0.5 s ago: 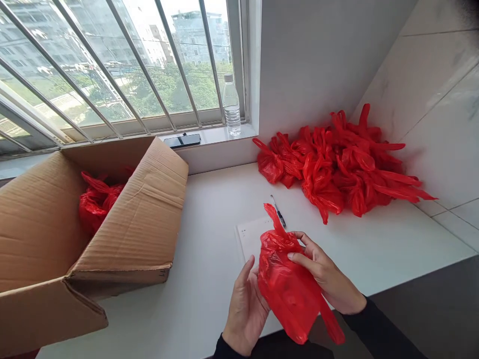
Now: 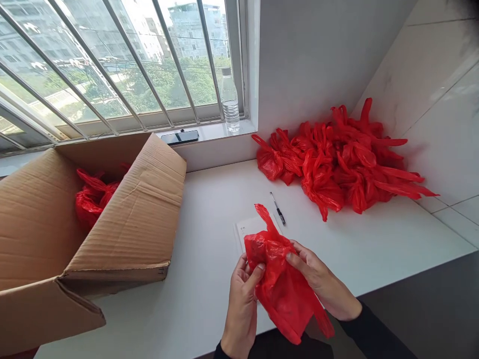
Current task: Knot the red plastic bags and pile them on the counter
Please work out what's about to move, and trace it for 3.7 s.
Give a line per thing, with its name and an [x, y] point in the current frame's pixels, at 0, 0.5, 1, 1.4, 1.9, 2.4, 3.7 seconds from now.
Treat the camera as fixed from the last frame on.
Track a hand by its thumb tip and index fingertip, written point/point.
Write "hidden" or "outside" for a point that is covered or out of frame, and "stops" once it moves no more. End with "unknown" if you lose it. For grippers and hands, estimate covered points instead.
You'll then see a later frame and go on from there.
knotted red plastic bag: [281, 282] [278, 284] [278, 281] [274, 274] [271, 267] [274, 263] [277, 261]
left hand: [265, 262]/[262, 250] [256, 260]/[259, 247] [263, 262]/[265, 249] [257, 260]/[264, 252] [259, 256]/[266, 253] [269, 264]/[266, 247] [273, 272]/[278, 267]
right hand: [287, 250]/[275, 240] [279, 256]/[269, 248] [278, 255]/[273, 240] [273, 262]/[268, 244] [274, 258]/[269, 245] [283, 261]/[276, 245] [286, 263]/[284, 243]

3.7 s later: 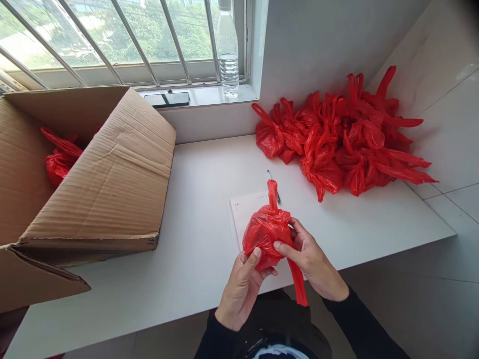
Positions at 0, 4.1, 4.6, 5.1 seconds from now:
knotted red plastic bag: [269, 138] [269, 138] [260, 135] [264, 166]

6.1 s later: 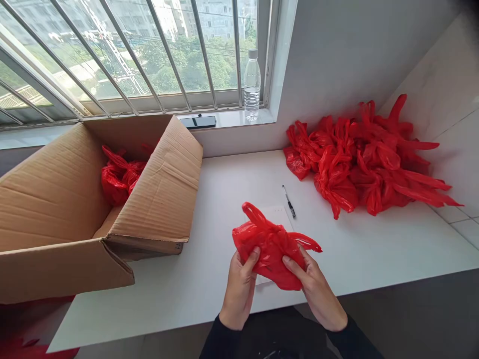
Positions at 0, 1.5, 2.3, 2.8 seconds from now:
knotted red plastic bag: [271, 252] [259, 247] [256, 243] [257, 254]
left hand: [259, 246]/[263, 238] [257, 246]/[259, 241] [252, 244]/[260, 241] [249, 248]/[257, 245]
right hand: [285, 255]/[279, 240] [284, 253]/[276, 237] [279, 254]/[268, 240] [278, 256]/[269, 245]

